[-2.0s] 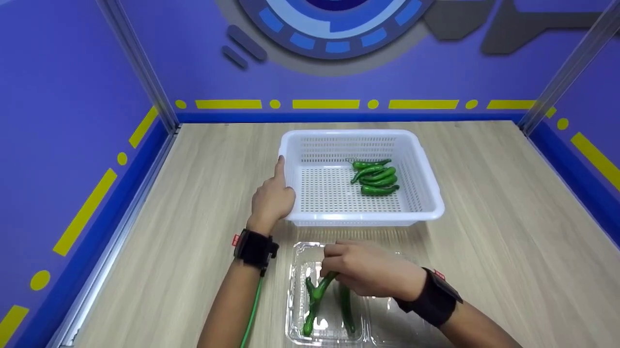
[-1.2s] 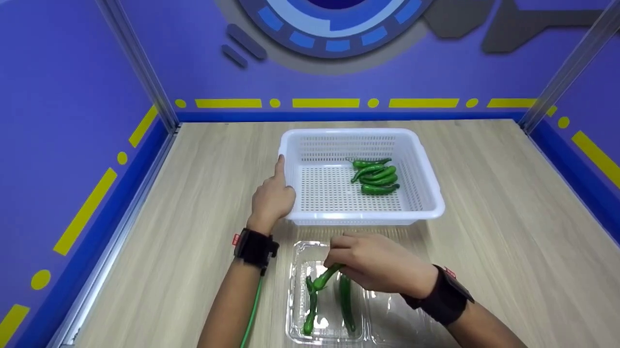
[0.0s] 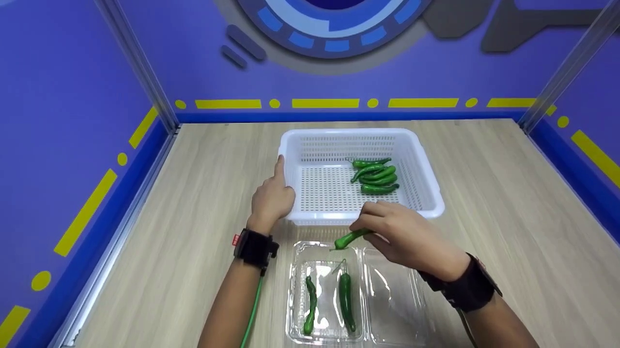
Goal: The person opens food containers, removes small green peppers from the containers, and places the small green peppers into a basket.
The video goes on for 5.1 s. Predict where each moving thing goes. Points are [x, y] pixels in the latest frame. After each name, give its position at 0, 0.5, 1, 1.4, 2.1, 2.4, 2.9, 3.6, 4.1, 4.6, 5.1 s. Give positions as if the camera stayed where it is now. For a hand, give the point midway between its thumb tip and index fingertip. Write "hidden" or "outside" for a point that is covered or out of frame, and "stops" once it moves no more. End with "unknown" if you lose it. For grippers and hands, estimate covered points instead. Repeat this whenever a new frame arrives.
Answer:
small green pepper: [350, 238] [363, 218] [373, 205] [378, 199] [387, 190] [388, 189] [387, 181] [387, 165] [383, 154] [375, 151] [370, 156]
right hand: [360, 236] [373, 219] [383, 207] [389, 202] [398, 195] [399, 193] [396, 186] [398, 171] [392, 161] [385, 156] [380, 161]

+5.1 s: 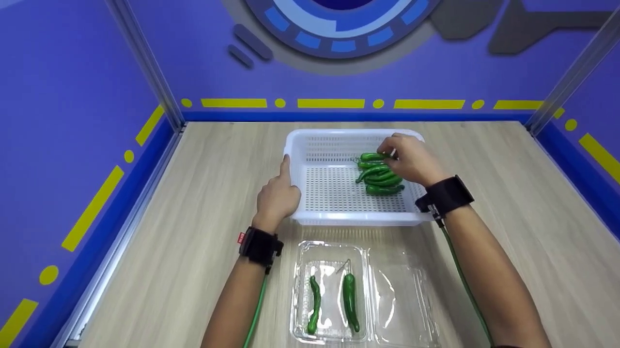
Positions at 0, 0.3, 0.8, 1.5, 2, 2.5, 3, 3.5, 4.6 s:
small green pepper: [376, 157] [374, 169] [380, 186] [381, 188] [382, 190] [381, 198] stops
right hand: [385, 161] [385, 172] [392, 187] [393, 189] [394, 193] [397, 196] [394, 197] [392, 198] [392, 180]

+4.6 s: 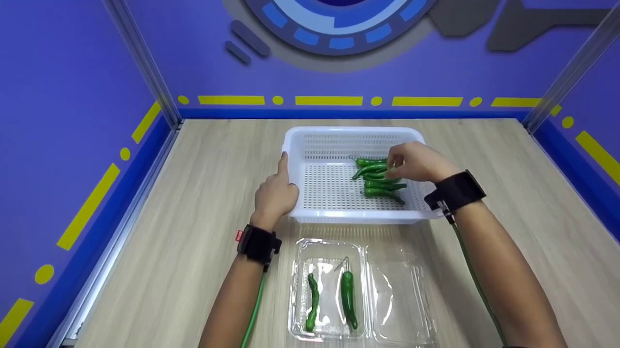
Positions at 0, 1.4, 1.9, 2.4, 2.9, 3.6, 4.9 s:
right hand: [391, 178] [387, 185] [383, 201] [361, 228] [340, 264] [324, 294] [325, 295]

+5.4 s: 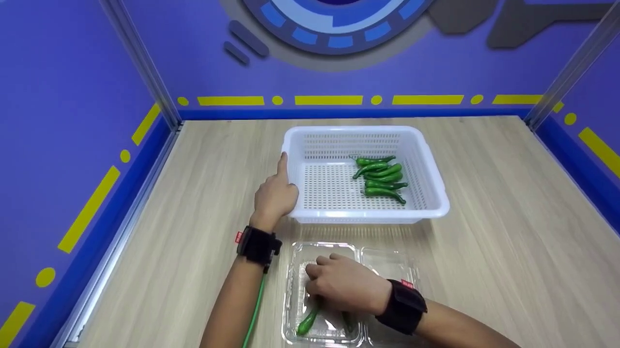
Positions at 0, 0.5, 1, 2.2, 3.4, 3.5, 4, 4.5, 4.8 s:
slender wavy green pepper: [314, 311] [314, 314] [317, 311] [325, 282] [361, 214] [364, 210] [379, 193] [385, 186] [386, 185]
right hand: [323, 295] [325, 301] [330, 295] [343, 271] [380, 216] [383, 212] [398, 199] [405, 193] [404, 191]

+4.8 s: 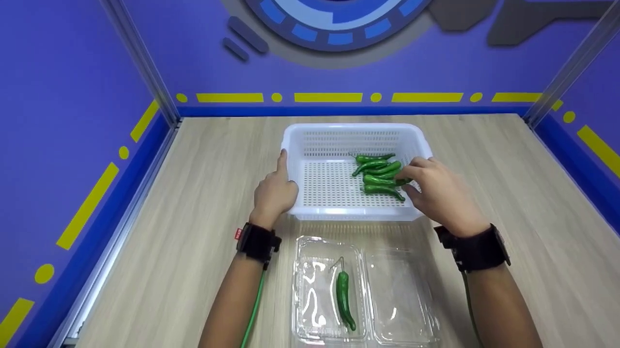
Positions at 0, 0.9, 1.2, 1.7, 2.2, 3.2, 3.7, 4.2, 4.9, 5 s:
slender wavy green pepper: [386, 182] [385, 184] [385, 187] [384, 193] [383, 197] [379, 197] stops

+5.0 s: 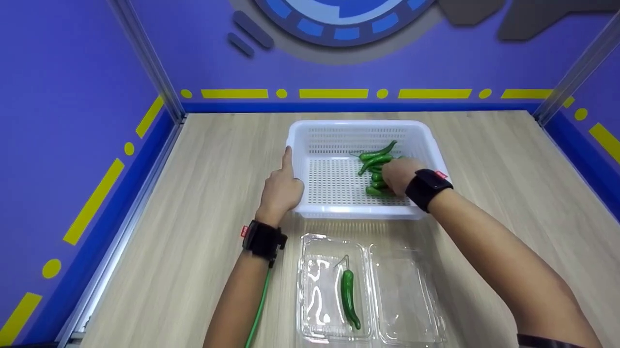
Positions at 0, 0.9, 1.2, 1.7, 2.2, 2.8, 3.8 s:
right hand: [402, 190] [404, 191] [404, 191] [399, 188] [388, 177] [392, 170] [381, 201]

